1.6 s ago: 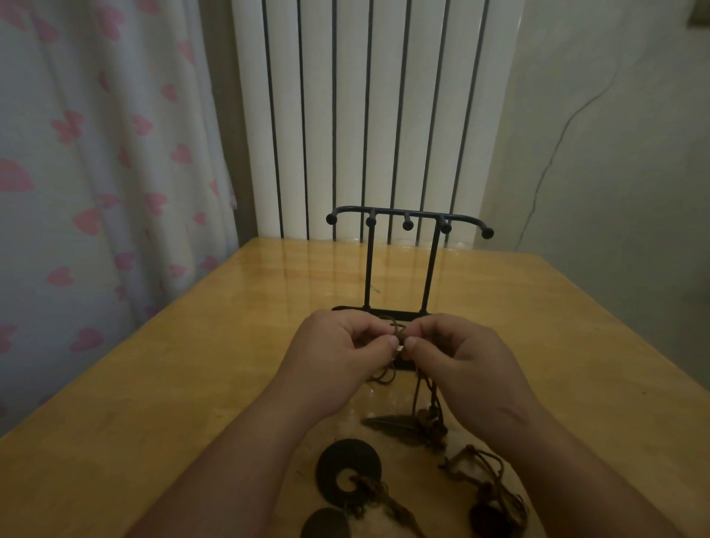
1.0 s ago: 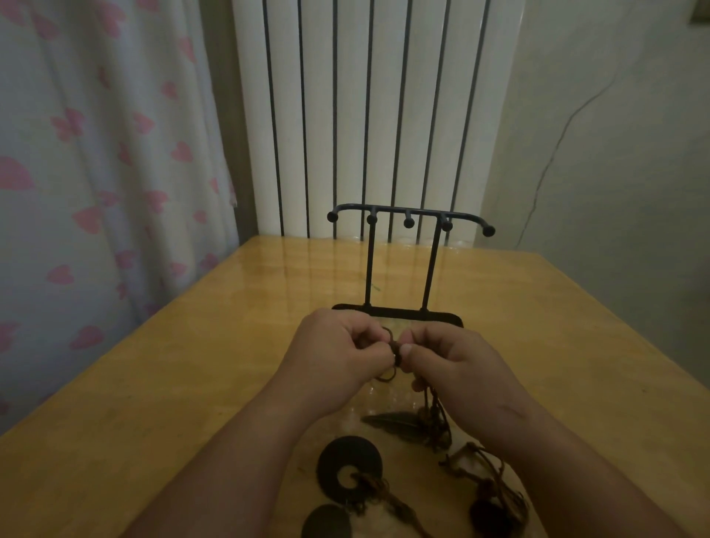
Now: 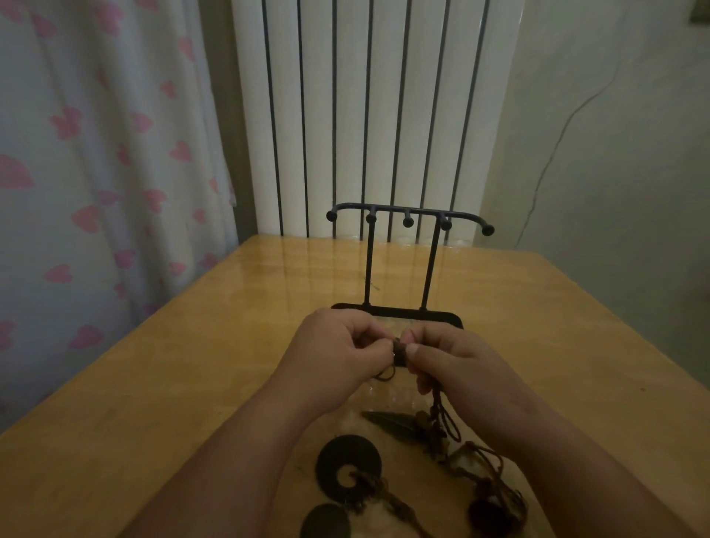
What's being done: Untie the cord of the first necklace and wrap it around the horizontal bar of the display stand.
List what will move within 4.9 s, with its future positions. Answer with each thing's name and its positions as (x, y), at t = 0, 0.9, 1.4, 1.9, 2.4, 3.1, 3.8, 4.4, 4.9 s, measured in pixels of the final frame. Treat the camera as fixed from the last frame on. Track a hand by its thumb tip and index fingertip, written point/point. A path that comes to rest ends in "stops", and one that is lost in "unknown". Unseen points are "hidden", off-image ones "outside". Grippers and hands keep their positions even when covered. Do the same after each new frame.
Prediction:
brown cord necklace with leaf pendant: (433, 413) (413, 400) (412, 399) (414, 398) (413, 397) (412, 393) (409, 395) (395, 391) (391, 380)
left hand: (394, 339)/(405, 344) (385, 330)/(395, 342) (387, 325)/(393, 342) (390, 325)/(399, 338) (390, 327)/(399, 341) (389, 333)/(396, 346) (389, 333)/(395, 347) (362, 321)/(375, 332) (353, 306)/(369, 314)
right hand: (403, 341)/(392, 357) (404, 333)/(394, 336) (399, 341)/(394, 338) (402, 333)/(402, 332) (398, 337)/(397, 324) (428, 332)/(412, 331) (410, 322)/(412, 355) (440, 311)/(430, 330) (397, 366)/(404, 403)

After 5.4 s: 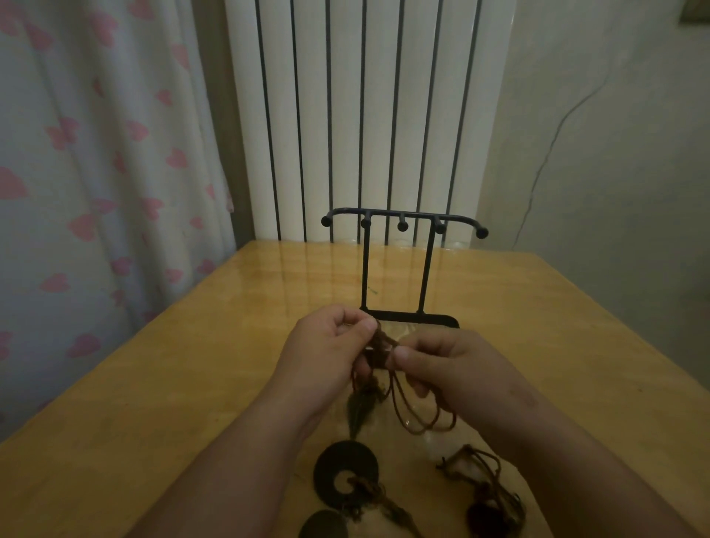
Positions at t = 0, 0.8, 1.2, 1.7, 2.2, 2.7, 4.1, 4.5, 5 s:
brown cord necklace with leaf pendant: (385, 383) (382, 383) (390, 384) (396, 406) (412, 400) (465, 440) (451, 426) stops
left hand: (369, 317)/(381, 326) (346, 316)/(361, 320) (384, 328)/(400, 325) (394, 330)/(404, 329) (380, 315)/(392, 317) (363, 294)/(374, 325) (386, 343)/(391, 345) (394, 338)/(398, 337) (389, 343)/(399, 345)
right hand: (392, 346)/(384, 373) (410, 333)/(407, 368) (450, 296)/(433, 320) (430, 337)/(411, 320) (423, 335)/(410, 347) (418, 356)/(413, 385) (406, 332)/(396, 333) (400, 335)/(394, 339) (396, 340)/(388, 348)

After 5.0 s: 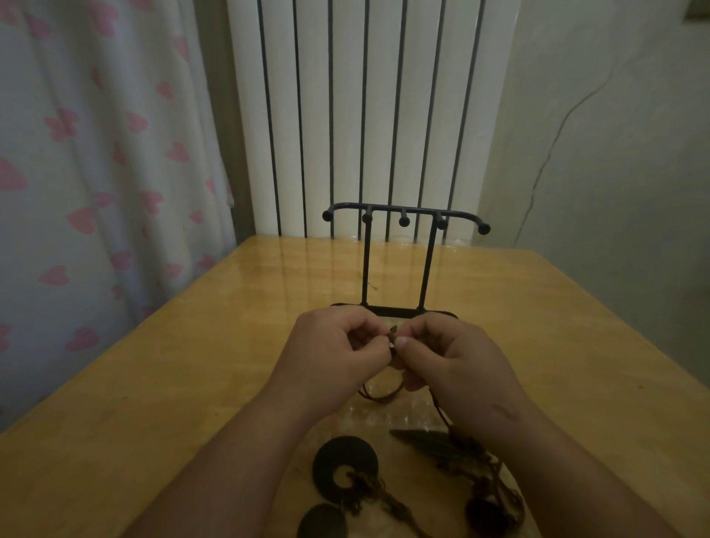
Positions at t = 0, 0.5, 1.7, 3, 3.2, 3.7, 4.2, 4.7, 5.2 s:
brown cord necklace with leaf pendant: (448, 424) (446, 421) (440, 427) (422, 434) (419, 412) (421, 410) (412, 409) (409, 408) (407, 412)
left hand: (389, 337)/(399, 340) (390, 338)/(397, 339) (391, 354)/(395, 354) (369, 364)/(376, 361) (388, 348)/(397, 350) (393, 342)/(397, 342) (392, 337)/(401, 335) (392, 337)/(400, 343) (386, 344)/(391, 353)
right hand: (396, 335)/(388, 343) (396, 336)/(389, 343) (391, 357)/(394, 364) (380, 380)/(378, 372) (391, 343)/(382, 346) (398, 341)/(393, 349) (397, 340)/(394, 346) (391, 344)/(393, 348) (390, 355)/(386, 359)

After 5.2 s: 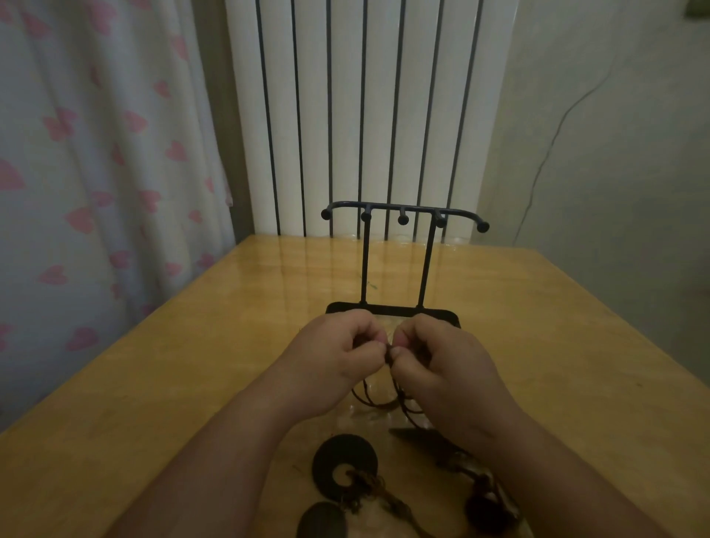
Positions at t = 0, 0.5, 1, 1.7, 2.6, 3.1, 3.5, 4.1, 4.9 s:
brown cord necklace with leaf pendant: (406, 410) (402, 408) (400, 413) (404, 408) (396, 413) (393, 411) (393, 408) (388, 411) (389, 413)
left hand: (385, 343)/(391, 352) (380, 338)/(382, 351) (383, 343)/(384, 355) (382, 333)/(387, 353) (374, 351)/(386, 363) (378, 331)/(387, 349) (381, 332)/(386, 350) (386, 339)/(385, 356) (383, 349)/(388, 357)

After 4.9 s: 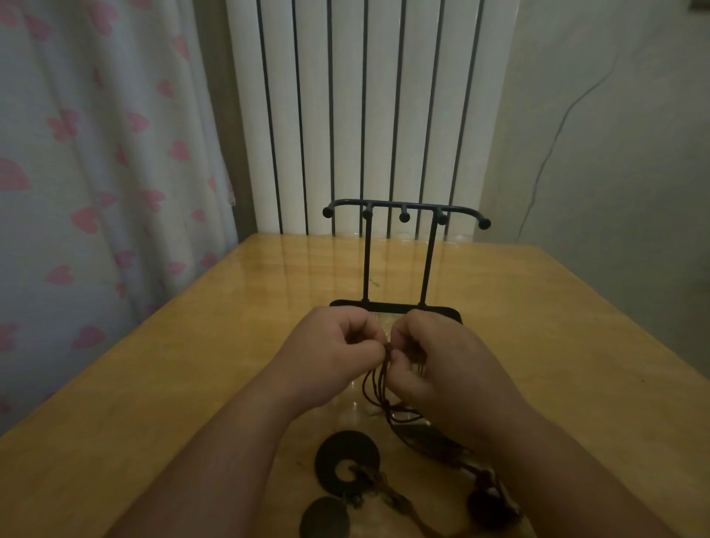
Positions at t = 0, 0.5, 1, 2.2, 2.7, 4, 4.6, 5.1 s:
brown cord necklace with leaf pendant: (390, 409) (392, 409) (397, 395) (400, 394) (404, 382) (430, 391) (420, 393) (417, 404)
left hand: (385, 346)/(390, 353) (390, 344)/(394, 360) (383, 321)/(382, 336) (387, 320)/(391, 334) (371, 308)/(383, 332) (364, 317)/(380, 322) (368, 323)/(380, 310) (385, 331)/(397, 326)
right hand: (381, 354)/(385, 352) (384, 352)/(392, 357) (388, 339)/(379, 340) (389, 328)/(386, 321) (397, 316)/(391, 318) (413, 323)/(402, 338) (418, 308)/(405, 333) (391, 351)/(399, 392)

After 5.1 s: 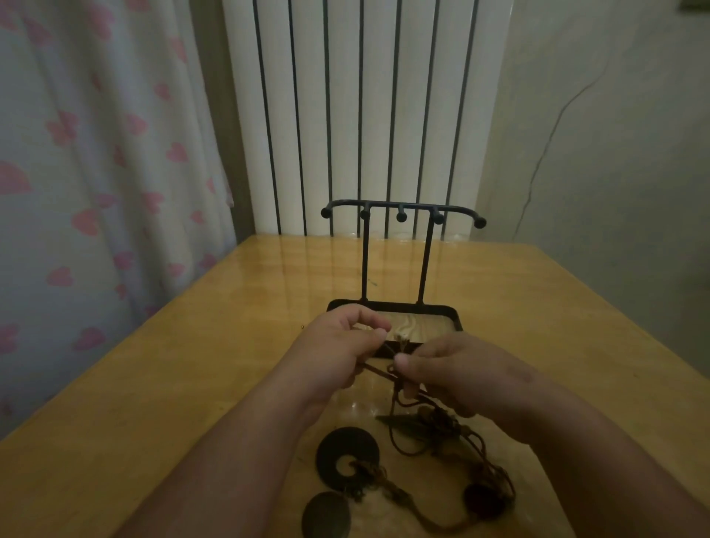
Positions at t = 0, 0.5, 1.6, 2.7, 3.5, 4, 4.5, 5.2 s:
brown cord necklace with leaf pendant: (415, 399) (415, 381) (416, 382) (419, 380) (416, 377) (412, 377) (398, 353) (395, 348)
left hand: (383, 328)/(395, 324) (366, 313)/(382, 308) (397, 350)/(405, 350) (380, 331)/(394, 332) (383, 312)/(394, 304) (365, 300)/(378, 289) (355, 293)/(361, 283) (361, 304)/(364, 291)
right hand: (389, 348)/(397, 388) (430, 301)/(440, 338) (464, 279)/(439, 303) (439, 292)/(420, 301) (413, 318)/(391, 310) (391, 354)/(395, 342) (402, 348)/(393, 332) (417, 315)/(400, 327)

